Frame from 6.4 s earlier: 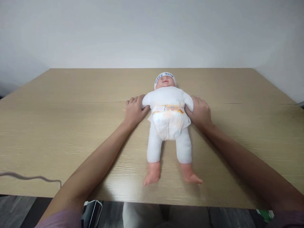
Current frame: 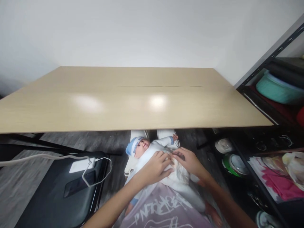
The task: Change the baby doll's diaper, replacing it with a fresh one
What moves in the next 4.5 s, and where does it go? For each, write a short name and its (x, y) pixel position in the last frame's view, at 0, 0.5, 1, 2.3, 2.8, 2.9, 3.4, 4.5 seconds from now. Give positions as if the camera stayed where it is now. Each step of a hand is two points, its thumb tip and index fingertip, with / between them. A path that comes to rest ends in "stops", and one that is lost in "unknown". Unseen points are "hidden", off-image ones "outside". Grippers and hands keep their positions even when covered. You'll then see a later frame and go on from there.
white disposable diaper: (177, 171) (177, 170) (176, 170) (177, 168) (177, 169) (177, 168) (177, 167) (200, 178)
left hand: (173, 171)/(173, 165) (170, 167)/(171, 167) (161, 204)/(160, 197) (168, 174)/(171, 158) (168, 173)/(171, 159) (168, 173)/(171, 162) (168, 173)/(172, 161) (208, 212)/(215, 198)
right hand: (174, 155)/(172, 155) (172, 152)/(170, 153) (170, 156)/(170, 155) (171, 151)/(170, 153) (173, 152)/(171, 152) (174, 152)/(172, 152) (174, 148)/(173, 145) (204, 148)/(192, 159)

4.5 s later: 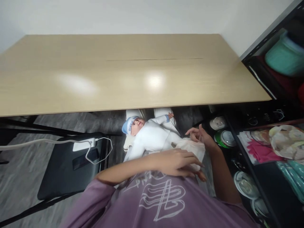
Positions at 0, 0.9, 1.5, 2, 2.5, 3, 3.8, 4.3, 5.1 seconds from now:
baby doll in white outfit: (157, 139) (153, 135) (146, 136) (149, 144) (149, 144) (148, 144) (148, 143) (148, 144) (139, 149)
white disposable diaper: (191, 149) hidden hidden (171, 121) (169, 122) (167, 124) (168, 125) (168, 125) (162, 121)
left hand: (195, 174)/(202, 164) (178, 142)/(180, 132) (171, 142)/(173, 135) (169, 155)/(176, 149) (168, 155)/(175, 148) (169, 154)/(175, 145) (169, 154)/(174, 146) (169, 154)/(174, 145) (151, 161)/(153, 149)

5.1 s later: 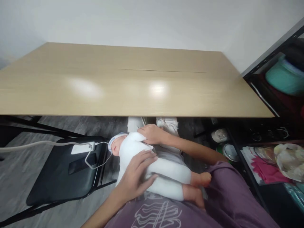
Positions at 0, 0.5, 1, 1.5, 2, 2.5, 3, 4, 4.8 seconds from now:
baby doll in white outfit: (140, 160) (158, 148) (166, 120) (162, 104) (157, 84) (156, 74) (154, 65) stops
left hand: (151, 174)/(155, 160) (135, 150)/(129, 140) (147, 112)/(141, 104) (137, 99)/(133, 96) (137, 85)/(132, 82) (136, 75)/(130, 70) (134, 68)/(129, 62) (131, 70)/(130, 64) (125, 71)/(125, 70)
right hand: (139, 140)/(140, 135) (170, 129)/(166, 122) (187, 113)/(188, 111) (182, 102)/(184, 102) (176, 87)/(177, 85) (173, 77)/(176, 76) (170, 70)/(174, 67) (178, 63)/(177, 64) (182, 72)/(182, 71)

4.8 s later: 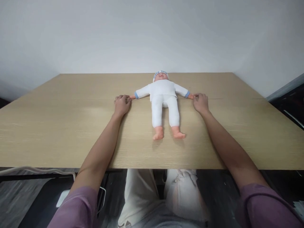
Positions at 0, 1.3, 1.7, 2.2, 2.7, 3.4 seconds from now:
white disposable diaper: (183, 193) (182, 181) (189, 204) (183, 199) (175, 183) (173, 175)
left hand: (131, 100)/(130, 98) (175, 183)/(168, 175) (194, 213)/(183, 193) outside (167, 205)/(163, 192) (160, 211)/(162, 196)
right hand: (194, 97)/(193, 96) (194, 183)/(196, 176) (198, 211)/(192, 197) outside/(200, 224) (190, 193)/(199, 176) (162, 166)/(159, 147)

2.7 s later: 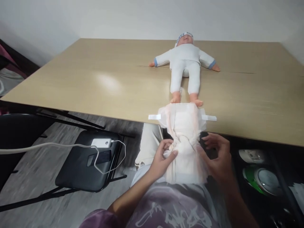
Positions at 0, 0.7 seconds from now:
left hand: (177, 150)/(173, 144) (171, 153)/(173, 145)
right hand: (198, 146)/(209, 135) (175, 125)/(174, 110)

